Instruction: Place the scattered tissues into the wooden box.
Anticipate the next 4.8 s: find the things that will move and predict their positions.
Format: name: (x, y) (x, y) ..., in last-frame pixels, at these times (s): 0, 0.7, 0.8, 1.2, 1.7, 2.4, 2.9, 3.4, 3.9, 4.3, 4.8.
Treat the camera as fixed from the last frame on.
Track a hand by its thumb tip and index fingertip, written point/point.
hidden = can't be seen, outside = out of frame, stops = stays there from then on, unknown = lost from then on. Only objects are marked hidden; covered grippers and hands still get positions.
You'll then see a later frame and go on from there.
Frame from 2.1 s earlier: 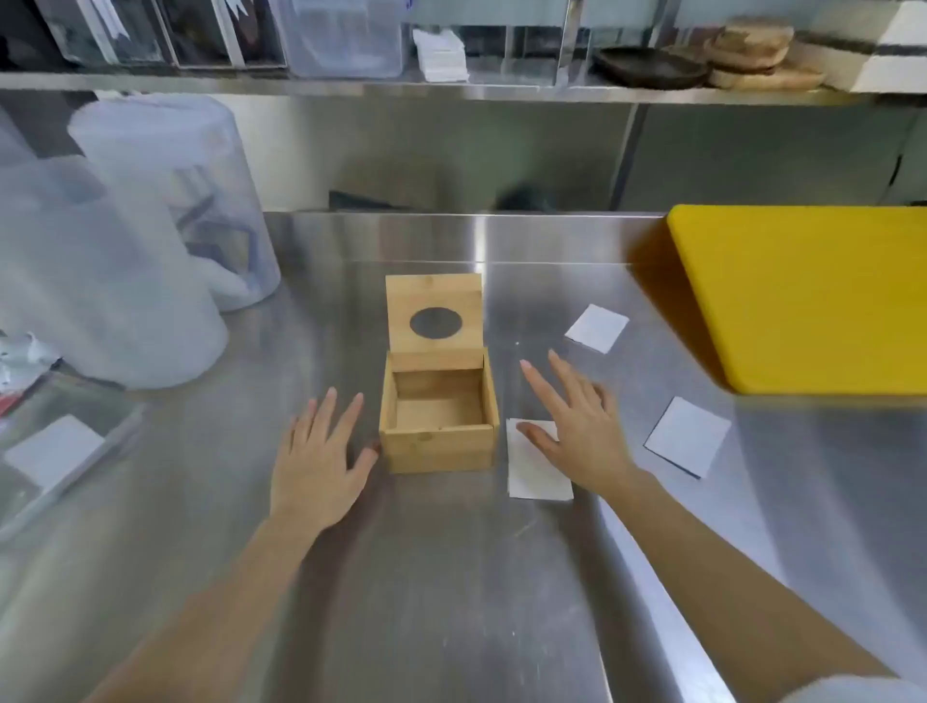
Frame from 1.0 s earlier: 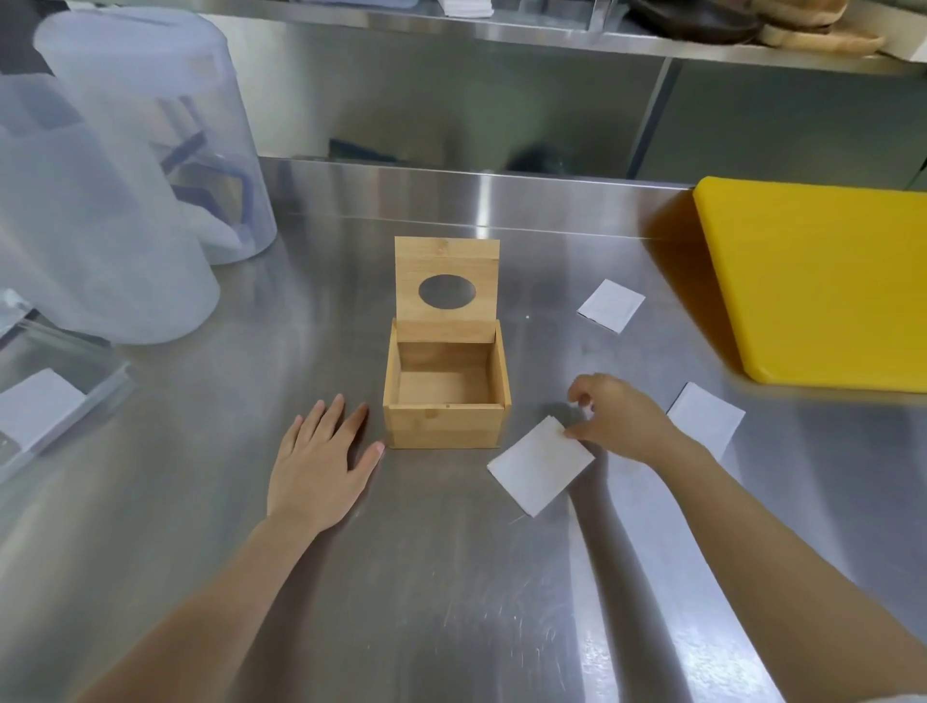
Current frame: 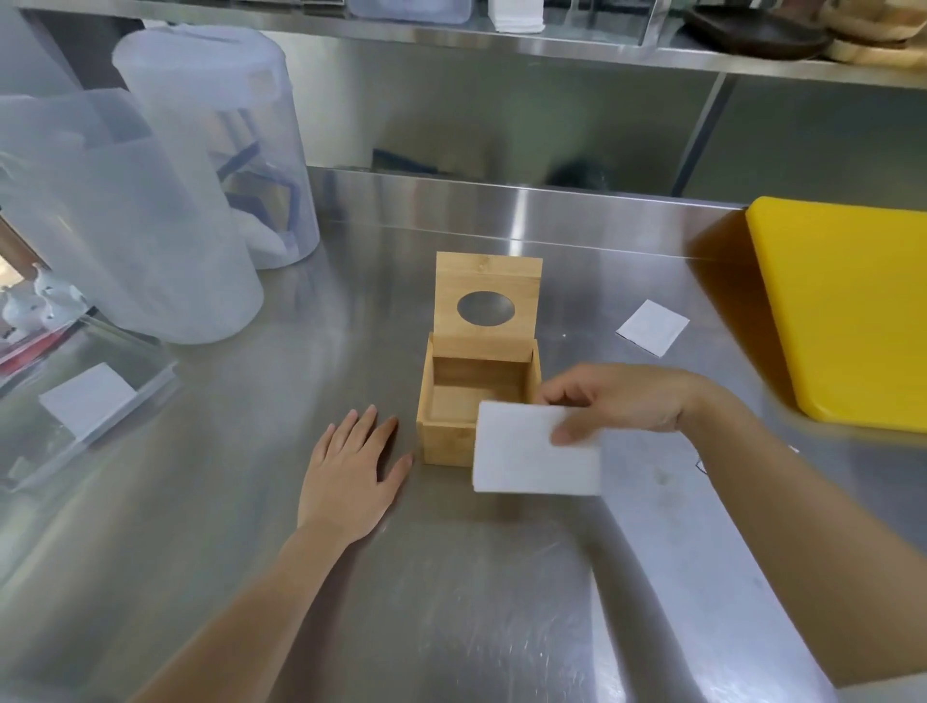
white folded tissue: (536, 449) (466, 404) (465, 404) (454, 409) (464, 405) (464, 405) (464, 405) (464, 405) hidden hidden hidden
white folded tissue: (756, 451) (756, 451) (756, 451) (756, 451) (756, 451) (748, 463) (662, 385) (497, 381) (457, 404) (455, 404) (470, 391)
left hand: (407, 451)/(391, 413) (404, 448)/(392, 412) (405, 448)/(393, 414) (406, 450)/(391, 416) (403, 453)/(391, 415) (397, 456)/(385, 423) (401, 455)/(388, 420) (403, 451)/(387, 425) (401, 451)/(386, 427) stops
right hand: (554, 444)/(543, 443) (485, 391)/(484, 402) (481, 398)/(477, 406) (467, 397)/(451, 381) (554, 337)/(546, 341) (712, 450)/(771, 457) (694, 381)/(670, 370) (512, 361)/(500, 381) (470, 389)/(473, 399) (465, 404)/(444, 389) (594, 300)/(595, 291)

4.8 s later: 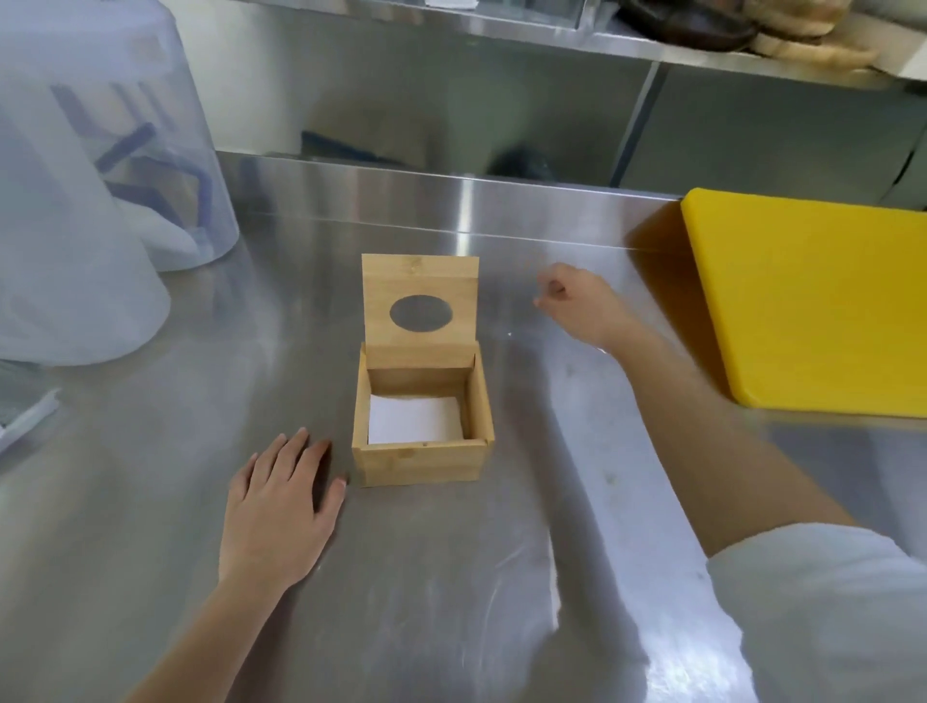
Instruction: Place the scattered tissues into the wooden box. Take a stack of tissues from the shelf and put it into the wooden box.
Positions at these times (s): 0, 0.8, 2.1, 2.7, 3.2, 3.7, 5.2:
white folded tissue: (586, 326) (567, 333) (552, 353) (425, 398) (418, 425) (401, 424) (415, 420)
right hand: (538, 300)/(539, 289) (571, 329)/(585, 361) (569, 343)/(568, 328) (430, 377)/(425, 381) (431, 406)/(426, 419) (419, 399)/(414, 405) (396, 412)/(369, 375)

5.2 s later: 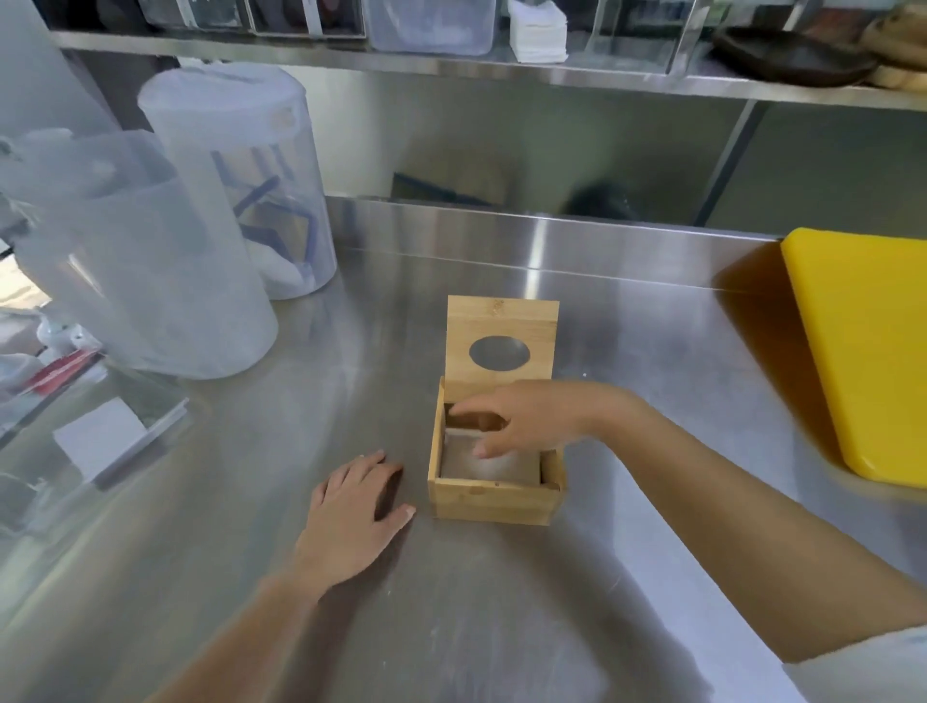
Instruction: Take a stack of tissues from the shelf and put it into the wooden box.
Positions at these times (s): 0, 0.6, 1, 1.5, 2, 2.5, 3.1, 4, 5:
stack of white tissues: (537, 32) (537, 32) (537, 32) (535, 36) (532, 66) (540, 98) (530, 150) (519, 337) (498, 433)
left hand: (416, 505)/(397, 465) outside outside (547, 15)/(536, 18) (485, 31)/(508, 77) (488, 6)/(504, 99) (509, 102)/(499, 123) (479, 317)/(488, 331) (482, 412)/(485, 412)
right hand: (471, 449)/(446, 409) (576, 47)/(553, 39) outside/(588, 4) (555, 2)/(545, 35) (553, 43)/(558, 50) (574, 47)/(565, 54) (581, 62)/(568, 122) (557, 315)/(547, 327) (525, 418)/(526, 427)

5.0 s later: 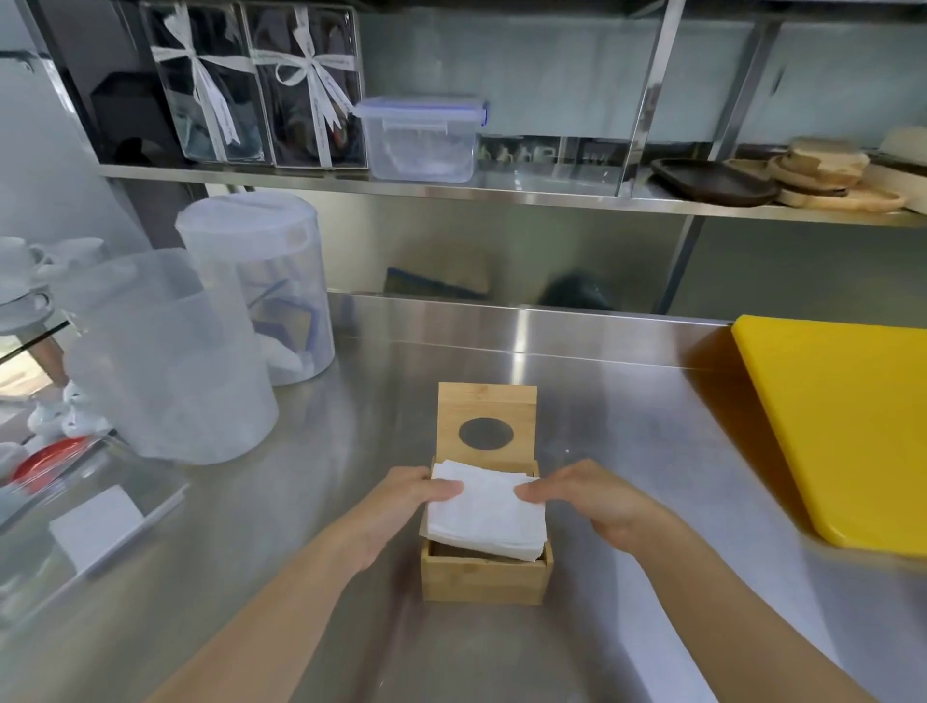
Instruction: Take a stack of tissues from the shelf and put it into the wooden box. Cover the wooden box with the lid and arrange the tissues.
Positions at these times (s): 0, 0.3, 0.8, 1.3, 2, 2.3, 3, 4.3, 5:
stack of white tissues: (487, 510) (484, 516) (480, 525) (475, 534) (477, 529) (461, 527) (472, 528) (472, 512) (472, 512)
wooden lid with oval hole: (487, 429) (487, 429) (487, 429) (487, 429) (487, 429) (487, 429) (487, 429) (479, 432) (481, 459)
left hand: (471, 489)/(474, 489) (474, 491)/(456, 489) (461, 499)/(442, 502) (453, 513)/(443, 511) (466, 501)/(461, 494) (464, 468)/(454, 472) (438, 535)/(438, 531) (440, 471)/(446, 444) (439, 457)/(454, 482)
right hand: (510, 494)/(513, 502) (505, 496)/(526, 513) (497, 497)/(527, 511) (503, 514)/(523, 527) (522, 531)/(536, 517) (503, 521)/(498, 529) (511, 532)/(516, 531) (522, 472)/(516, 456) (535, 463)/(513, 482)

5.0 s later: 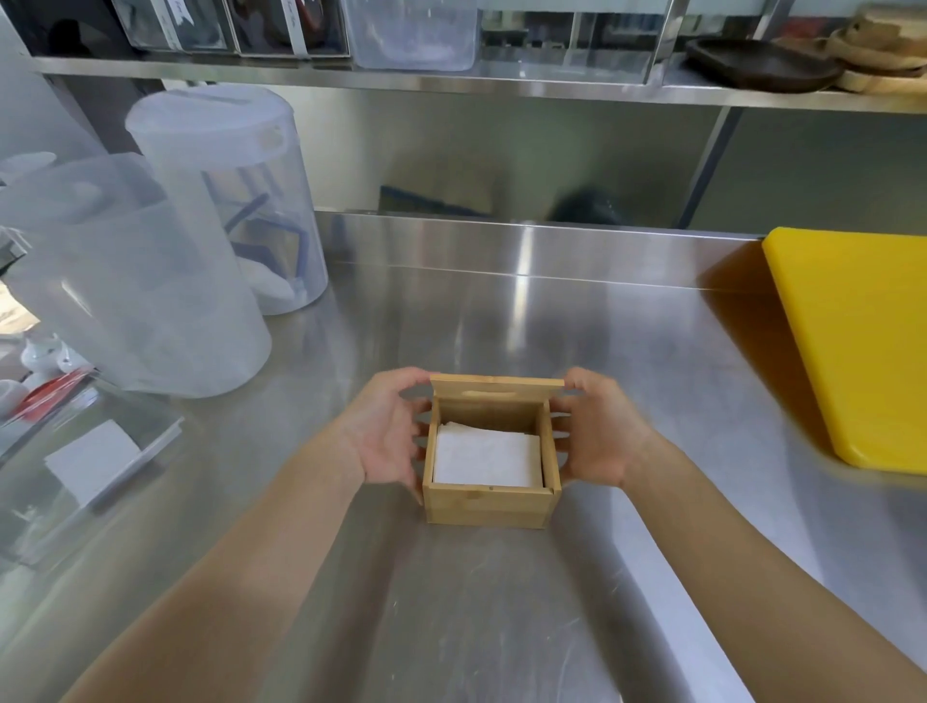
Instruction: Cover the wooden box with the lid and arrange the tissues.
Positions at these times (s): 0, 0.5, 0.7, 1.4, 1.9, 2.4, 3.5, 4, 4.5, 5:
stack of white tissues: (488, 457) (488, 457) (488, 457) (488, 457) hidden hidden (497, 443) (501, 438) (498, 438) (513, 438)
wooden lid with oval hole: (495, 387) (492, 436) stops
left hand: (446, 386)/(463, 412) (457, 450)/(465, 426) (491, 435)/(450, 373) (509, 455)/(463, 377) (510, 456)/(469, 381) (513, 455)/(477, 385) (480, 430)/(485, 428) (486, 432)/(492, 424) (485, 434)/(492, 422) (477, 437)/(476, 440)
right hand: (550, 390)/(526, 411) (534, 442)/(516, 432) (535, 440)/(515, 432) (518, 418)/(519, 380) (507, 438)/(460, 420) (483, 424)/(477, 425) (481, 417)/(481, 424) (493, 427)/(489, 426) (479, 426)/(463, 420) (501, 427)/(489, 422)

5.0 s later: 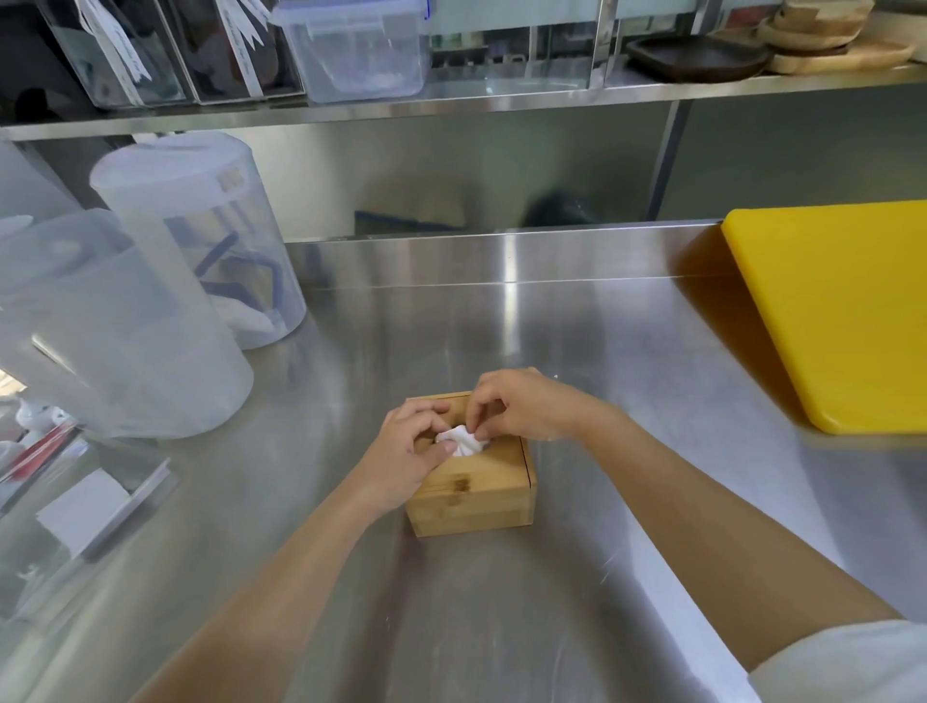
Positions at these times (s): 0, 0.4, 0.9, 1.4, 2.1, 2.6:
left hand: (453, 445)/(451, 448) (449, 443)/(455, 446) (450, 433)/(450, 443) (474, 428)/(472, 427) (447, 424)/(433, 433) (429, 404)/(435, 418)
right hand: (475, 433)/(463, 429) (476, 446)/(480, 434) (475, 417)/(478, 412) (480, 439)/(480, 434) (487, 417)/(485, 418) (491, 402)/(483, 404)

